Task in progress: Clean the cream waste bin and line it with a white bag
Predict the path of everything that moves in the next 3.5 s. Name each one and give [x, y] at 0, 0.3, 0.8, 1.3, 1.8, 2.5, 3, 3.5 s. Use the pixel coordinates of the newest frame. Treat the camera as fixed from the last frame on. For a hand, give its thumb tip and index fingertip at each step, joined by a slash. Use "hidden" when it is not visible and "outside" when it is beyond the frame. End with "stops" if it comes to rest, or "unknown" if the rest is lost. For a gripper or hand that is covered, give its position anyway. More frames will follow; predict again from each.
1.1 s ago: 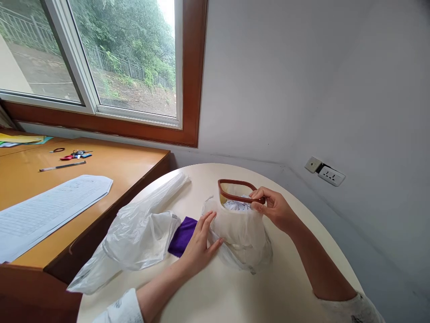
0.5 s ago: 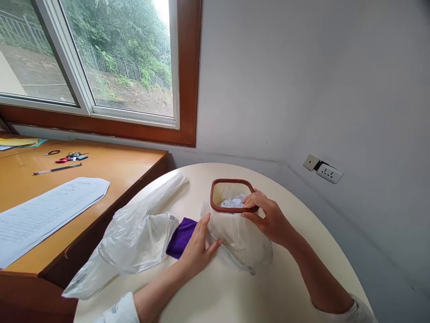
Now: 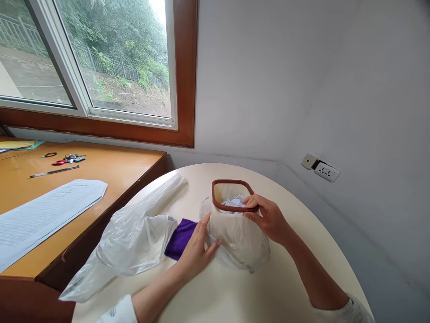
brown plastic bin rim: [234, 196] [233, 188] [290, 178] [295, 222] [298, 241] [310, 248] stops
white bag with paper scraps: [235, 230] [235, 230] [235, 230] [235, 230] [235, 230] [236, 218] [246, 198] [249, 157]
left hand: [218, 239]/[212, 214] [218, 240]/[213, 213] [217, 238]/[212, 212] [217, 237]/[211, 212] [213, 238]/[212, 214] [193, 222]/[197, 226] [195, 166]/[190, 169] [205, 106]/[201, 104]
right hand: [246, 213]/[251, 213] [243, 213]/[249, 214] [287, 197]/[290, 199] [292, 236]/[295, 239] [290, 254]/[291, 248] [290, 236]/[283, 236] [309, 183]/[308, 184] [321, 111]/[327, 113]

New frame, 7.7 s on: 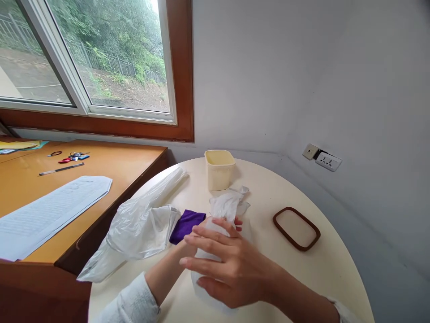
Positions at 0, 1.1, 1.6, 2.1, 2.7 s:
white bag with paper scraps: [222, 244] [223, 252] [224, 253] [221, 270] [225, 260]
right hand: [208, 270]/[190, 259] [220, 226]/[211, 215] [247, 217]/[229, 195] [236, 233]/[221, 233] [255, 225]/[257, 227]

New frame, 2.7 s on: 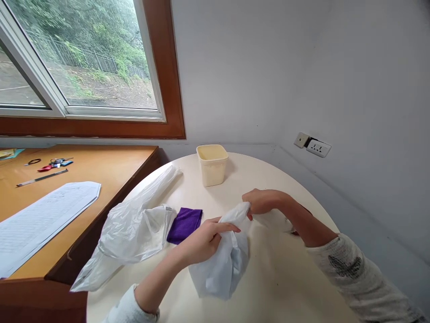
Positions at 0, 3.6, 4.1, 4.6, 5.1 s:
white bag with paper scraps: [223, 254] [216, 221] [218, 225] [221, 224] [219, 227]
left hand: [216, 236]/[241, 233] [216, 214]/[214, 220] [215, 215]/[220, 210] [220, 218]/[221, 210] [211, 209]/[215, 197]
right hand: [251, 217]/[253, 218] [200, 227]/[206, 223] [218, 208]/[218, 213] [225, 200]/[224, 205] [220, 205]/[206, 192]

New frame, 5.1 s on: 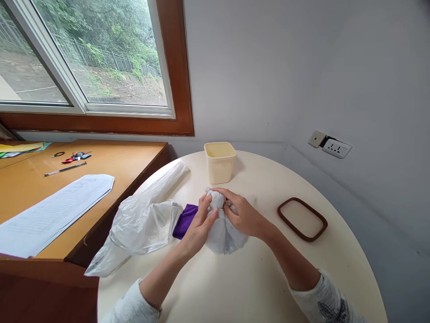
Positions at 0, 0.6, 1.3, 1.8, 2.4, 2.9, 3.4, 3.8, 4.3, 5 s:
white bag with paper scraps: [224, 226] [244, 210] [260, 171] [264, 170] stops
cream waste bin: [220, 162] [220, 162] [220, 162] [220, 162] [220, 162] [220, 162] [221, 163] [225, 163] [232, 192] [231, 198]
purple cloth: [185, 222] [185, 222] [185, 222] [185, 222] [194, 215] [232, 213] [247, 216] [255, 212] [275, 195] [220, 204]
left hand: [217, 207]/[221, 196] [214, 206]/[219, 205] [212, 206]/[217, 208] [201, 199]/[206, 200] [180, 192]/[186, 192] [193, 194]/[196, 193] [220, 164]/[212, 145] [224, 176]/[218, 174] [225, 213]/[221, 216] [220, 219]/[220, 223]
right hand: [226, 204]/[212, 190] [241, 194]/[233, 182] [262, 164]/[266, 156] [262, 148]/[257, 141] [195, 226]/[187, 217] [241, 205]/[234, 204] [253, 210]/[246, 204] [261, 206]/[256, 200] [278, 186]/[268, 185] [231, 210]/[230, 212]

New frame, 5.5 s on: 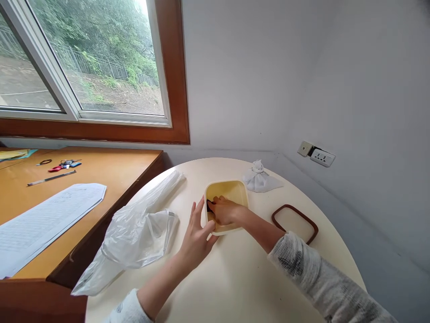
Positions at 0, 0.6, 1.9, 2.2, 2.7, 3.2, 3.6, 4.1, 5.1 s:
cream waste bin: [226, 206] [224, 205] [222, 204] [225, 205] [231, 211] [232, 212] [231, 204] [233, 222] [224, 214]
purple cloth: [213, 206] [209, 200] [211, 217] [219, 235] [218, 214] [220, 243] [212, 233] [216, 228] [226, 225]
left hand: [214, 228]/[214, 233] [214, 226]/[213, 231] [210, 226]/[213, 205] [208, 227]/[212, 203] [205, 227]/[214, 204] [204, 229]/[213, 204] [221, 240]/[211, 205] [223, 242]/[219, 214] [220, 235]/[210, 208]

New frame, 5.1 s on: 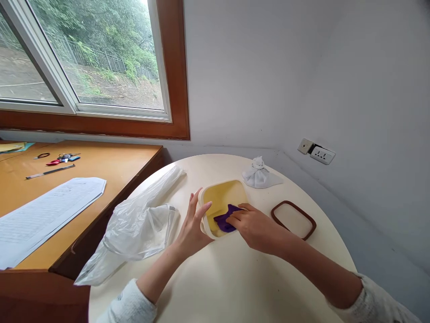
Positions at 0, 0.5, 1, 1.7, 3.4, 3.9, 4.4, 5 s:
cream waste bin: [225, 208] [222, 193] [223, 204] [226, 207] [225, 206] [224, 206] [219, 202] [216, 190]
purple cloth: [227, 219] [209, 208] [217, 220] [218, 210] [215, 215] [218, 210] [231, 212] [207, 212]
left hand: [221, 229]/[212, 202] [213, 219]/[208, 199] [216, 224]/[213, 203] [216, 227]/[214, 202] [212, 221]/[214, 205] [215, 221]/[214, 202] [215, 222]/[204, 196] [213, 219]/[202, 197]
right hand: [243, 227]/[228, 227] [209, 215]/[207, 211] [223, 222]/[229, 234] [222, 224]/[227, 232] [214, 223]/[216, 230] [222, 215]/[225, 221] [240, 219]/[229, 221] [216, 217]/[210, 216]

